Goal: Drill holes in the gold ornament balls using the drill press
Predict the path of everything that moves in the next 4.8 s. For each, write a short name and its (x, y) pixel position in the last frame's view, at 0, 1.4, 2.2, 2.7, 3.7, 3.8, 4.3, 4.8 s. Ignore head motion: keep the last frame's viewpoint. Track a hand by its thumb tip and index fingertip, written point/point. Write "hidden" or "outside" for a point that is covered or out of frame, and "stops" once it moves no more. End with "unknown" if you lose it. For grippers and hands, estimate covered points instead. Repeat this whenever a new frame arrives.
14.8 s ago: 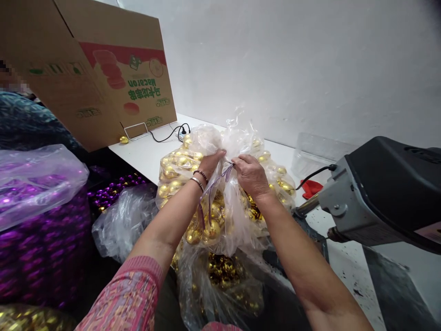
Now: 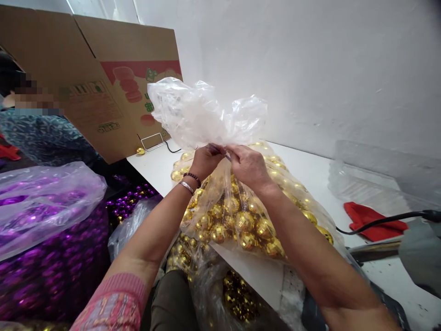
left hand: (224, 154)/(225, 156) (214, 165)/(216, 166) (220, 166)/(224, 164) (220, 150)/(222, 149) (230, 150)/(229, 158) (231, 150)/(229, 160) (226, 155)/(227, 152) (227, 149)/(228, 148)
right hand: (231, 152)/(223, 148) (235, 149)/(234, 149) (233, 149)/(229, 149) (233, 142)/(231, 142) (233, 157)/(231, 145) (233, 155)/(230, 150) (234, 155)/(230, 155) (230, 144)/(223, 146)

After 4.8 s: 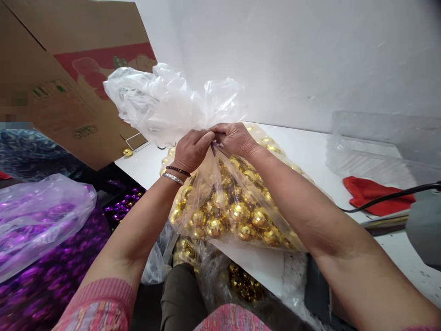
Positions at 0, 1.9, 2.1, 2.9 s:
large clear bag of gold balls: (231, 188) (237, 161) (238, 169) (247, 180)
purple ribbon tie: (214, 144) (223, 128) stops
right hand: (211, 132)/(205, 135) (234, 221)/(230, 203) (272, 234)/(278, 211) (300, 246)/(298, 230)

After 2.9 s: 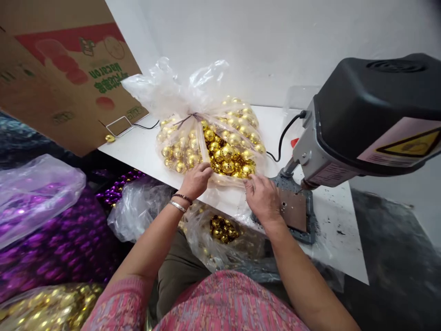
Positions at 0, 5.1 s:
open clear bag partly filled with gold balls: (222, 234) (238, 241)
left hand: (209, 172)/(213, 174) (212, 227)/(195, 217)

